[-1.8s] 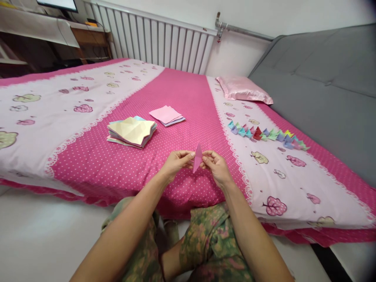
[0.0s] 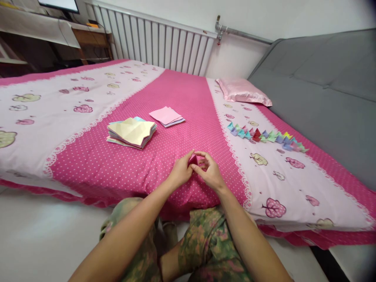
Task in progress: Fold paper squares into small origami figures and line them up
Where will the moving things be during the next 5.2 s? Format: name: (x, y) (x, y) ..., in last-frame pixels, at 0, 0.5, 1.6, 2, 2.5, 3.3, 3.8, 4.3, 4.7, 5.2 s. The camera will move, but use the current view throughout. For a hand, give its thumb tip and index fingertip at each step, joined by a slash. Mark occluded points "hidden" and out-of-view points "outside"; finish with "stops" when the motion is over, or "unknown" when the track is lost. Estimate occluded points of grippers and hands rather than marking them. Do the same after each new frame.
dark pink origami paper: (193, 161) (195, 164) (183, 161) (182, 160) (184, 160) (182, 158) (182, 158) (212, 113) (213, 112) (215, 117)
left hand: (192, 166)/(197, 151) (195, 167)/(203, 160) (185, 161)/(184, 150) (182, 160)/(184, 151) (184, 158)/(185, 150) (183, 157)/(184, 152) (185, 158)/(185, 154) (219, 115)/(217, 116) (219, 113)/(217, 116) (217, 119)/(215, 125)
right hand: (193, 165)/(195, 153) (202, 163)/(193, 155) (229, 164)/(233, 153) (250, 181)/(253, 173) (250, 181)/(252, 172) (249, 179)/(250, 170) (247, 179)/(249, 169) (247, 133)/(245, 133) (216, 108)/(213, 110) (218, 110)/(215, 114)

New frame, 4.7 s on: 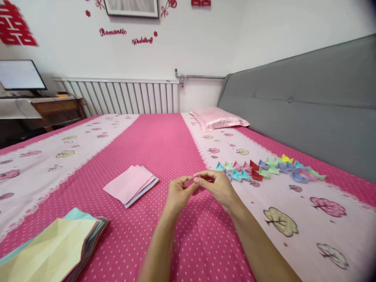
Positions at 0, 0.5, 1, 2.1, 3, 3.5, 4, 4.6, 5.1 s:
dark pink origami paper: (193, 182) (199, 182) (202, 183) (189, 185) (192, 182) (194, 182) (195, 183) (197, 188) (190, 181)
left hand: (202, 181)/(202, 184) (204, 186)/(204, 193) (209, 189)/(208, 193) (186, 179)/(191, 185) (193, 187)/(200, 179) (194, 180)/(201, 181) (193, 180)/(200, 183) (197, 186)/(203, 193) (189, 177)/(194, 183)
right hand: (196, 177)/(193, 176) (200, 173)/(198, 177) (201, 172)/(202, 176) (197, 189)/(189, 180) (194, 181)/(192, 180) (194, 178)/(197, 176) (194, 180)/(198, 180) (196, 179)/(199, 183) (194, 179)/(195, 178)

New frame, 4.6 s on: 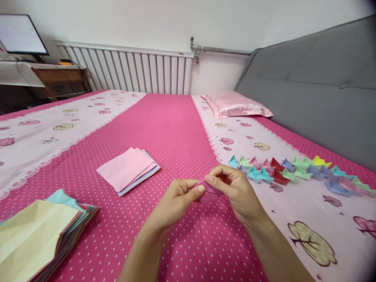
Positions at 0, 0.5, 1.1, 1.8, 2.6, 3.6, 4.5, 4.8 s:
dark pink origami paper: (207, 190) (198, 178) (202, 181) (209, 171) (195, 190) (207, 183) (198, 177) (201, 178)
left hand: (207, 187)/(214, 198) (197, 172)/(203, 181) (199, 174)/(202, 174) (204, 174)/(200, 166) (193, 175)/(202, 186) (208, 191)/(222, 183) (201, 178)/(201, 184) (203, 179)/(205, 187)
right hand: (207, 178)/(211, 183) (204, 177)/(205, 174) (210, 173)/(212, 179) (207, 173)/(207, 170) (203, 188)/(192, 187) (202, 186)/(209, 175) (204, 179)/(208, 184) (206, 179)/(214, 187)

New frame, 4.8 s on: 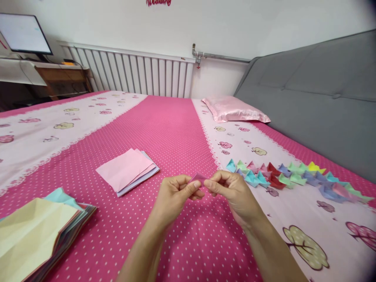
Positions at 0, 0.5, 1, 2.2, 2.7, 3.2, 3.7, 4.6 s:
dark pink origami paper: (199, 180) (202, 187) (206, 183) (196, 181) (198, 182) (209, 180) (206, 182) (201, 176)
left hand: (202, 181)/(203, 189) (207, 190)/(208, 198) (202, 182)/(204, 187) (199, 184)/(208, 177) (196, 183)/(203, 172) (217, 197)/(216, 189) (212, 188)/(205, 197) (207, 184)/(202, 190)
right hand: (205, 181)/(212, 189) (204, 181)/(204, 185) (208, 173)/(209, 178) (202, 176)/(196, 176) (201, 177)/(195, 171) (205, 176)/(208, 169) (209, 172)/(206, 175) (210, 172)/(204, 168)

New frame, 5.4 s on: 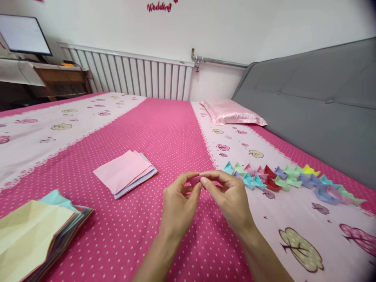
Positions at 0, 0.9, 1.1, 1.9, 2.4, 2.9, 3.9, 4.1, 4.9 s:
left hand: (203, 183)/(201, 174) (199, 186)/(201, 178) (199, 186)/(199, 176) (195, 186)/(195, 179) (195, 187)/(196, 183) (189, 181)/(193, 177) (184, 176)/(186, 172) (186, 175)/(188, 172) (190, 177)/(187, 168)
right hand: (204, 179)/(200, 174) (201, 182)/(195, 175) (201, 181)/(195, 175) (199, 184)/(194, 182) (200, 184)/(197, 186) (207, 180)/(203, 180) (201, 191)/(189, 182) (203, 188)/(190, 182) (200, 189)/(189, 184)

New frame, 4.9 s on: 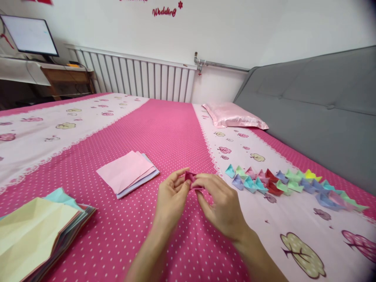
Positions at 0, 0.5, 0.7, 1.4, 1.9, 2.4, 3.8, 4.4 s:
dark pink origami paper: (192, 180) (190, 185) (189, 185) (190, 186) (186, 191) (188, 190) (193, 188) (245, 176)
left hand: (194, 179)/(191, 170) (191, 179)/(190, 171) (190, 179)/(189, 173) (191, 179)/(189, 179) (186, 185)/(185, 183) (189, 178)/(187, 184) (192, 174)/(194, 183) (188, 168)/(188, 171)
right hand: (203, 190)/(192, 185) (199, 193)/(193, 187) (197, 195)/(194, 196) (197, 197)/(191, 199) (197, 198)/(193, 206) (198, 200)/(194, 196) (204, 195)/(199, 194) (255, 184)/(252, 186)

